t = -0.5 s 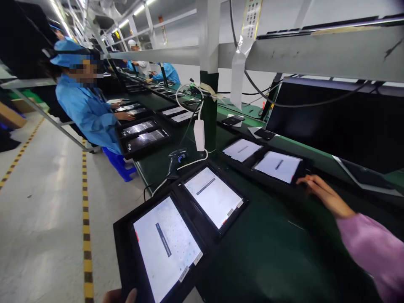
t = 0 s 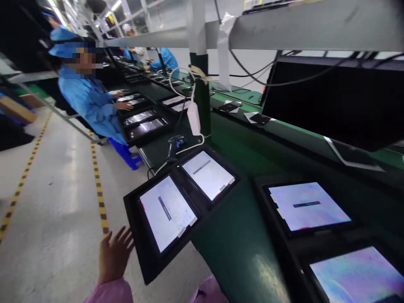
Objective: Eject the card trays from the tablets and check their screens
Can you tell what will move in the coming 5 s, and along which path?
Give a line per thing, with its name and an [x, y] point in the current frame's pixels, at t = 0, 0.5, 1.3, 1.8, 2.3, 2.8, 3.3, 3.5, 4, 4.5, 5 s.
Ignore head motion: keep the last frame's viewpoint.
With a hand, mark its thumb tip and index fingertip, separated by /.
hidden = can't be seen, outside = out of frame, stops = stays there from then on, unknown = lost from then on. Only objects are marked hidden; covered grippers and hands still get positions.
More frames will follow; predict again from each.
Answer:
black foam tray: [293, 216] outside outside stops
tablet with lit screen: [263, 190] [313, 287] [285, 302] outside outside outside outside outside outside outside outside
tablet with lit screen: [323, 233] outside outside stops

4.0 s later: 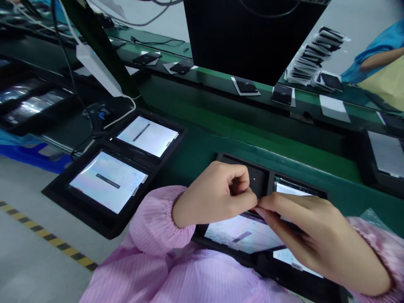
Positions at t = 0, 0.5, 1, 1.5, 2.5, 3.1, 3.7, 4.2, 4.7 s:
tablet with lit screen: [242, 233] [242, 234] [243, 233] [243, 234] [245, 186] stops
tablet with lit screen: [298, 229] [298, 229] [298, 229] [298, 229] [298, 225] [313, 240] [355, 272] [362, 278] [356, 280]
small white and red card tray: hidden hidden hidden hidden [344, 222] outside outside outside hidden
left hand: [247, 197]/[237, 198] [247, 198]/[238, 199] [249, 199]/[239, 200] [249, 197]/[241, 198] [291, 178]/[284, 177] [322, 185]/[316, 193] outside outside outside
right hand: [268, 213]/[259, 216] [265, 214]/[260, 222] [264, 212]/[260, 220] [262, 211]/[260, 221] [342, 216]/[344, 220] outside outside outside outside

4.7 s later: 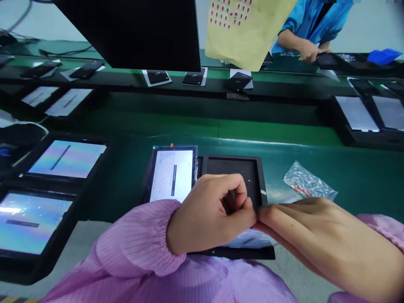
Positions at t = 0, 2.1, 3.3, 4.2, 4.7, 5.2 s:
tablet with lit screen: [246, 237] [232, 175] stops
left hand: [248, 208]/[236, 213] [214, 122]/[219, 129] [185, 176]/[190, 162] [173, 169]/[179, 159] [171, 167]/[177, 155] [176, 168]/[183, 156]
right hand: [270, 225]/[272, 244] [242, 156]/[257, 142] [243, 161]/[243, 151] [249, 160]/[246, 148] stops

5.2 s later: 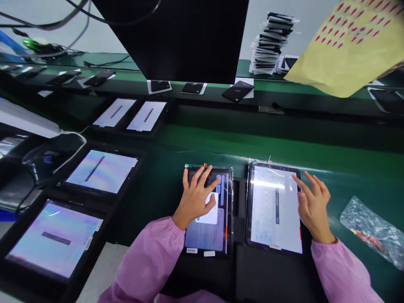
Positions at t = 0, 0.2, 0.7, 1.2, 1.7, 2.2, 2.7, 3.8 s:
tablet with lit screen: [276, 209] [276, 209] [276, 209] [276, 209] [276, 209] [275, 207] [277, 209] [266, 120]
left hand: [212, 193]/[220, 179] [211, 193]/[220, 180] [211, 193]/[219, 181] [212, 192]/[220, 180] [208, 171]/[212, 162] [261, 250]/[252, 190] [262, 254]/[251, 190] [195, 257]/[174, 211]
right hand: [300, 193]/[293, 177] [301, 193]/[293, 177] [301, 193]/[293, 177] [304, 188]/[298, 171] [277, 163]/[275, 164] [269, 160]/[271, 164] [268, 162]/[271, 166] [204, 164]/[211, 167]

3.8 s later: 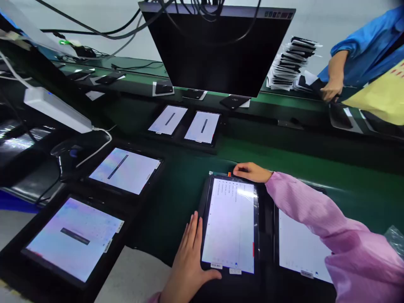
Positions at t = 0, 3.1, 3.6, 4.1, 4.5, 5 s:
tablet with lit screen: [231, 224] [255, 135] stops
tablet with lit screen: [168, 120] [168, 120] [211, 224] [215, 262] [212, 272] [213, 265]
small red card tray: [230, 174] [371, 250] [289, 210] [266, 219] [247, 248] [218, 231]
left hand: [216, 272]/[199, 219] outside [220, 190]/[222, 189] [198, 233]/[218, 247] [202, 259]/[218, 269] [209, 217]/[198, 216]
right hand: [233, 173]/[236, 176] [390, 255]/[393, 259] [301, 212]/[296, 211] [285, 228]/[282, 230] [264, 268]/[260, 266] [222, 235]/[225, 239]

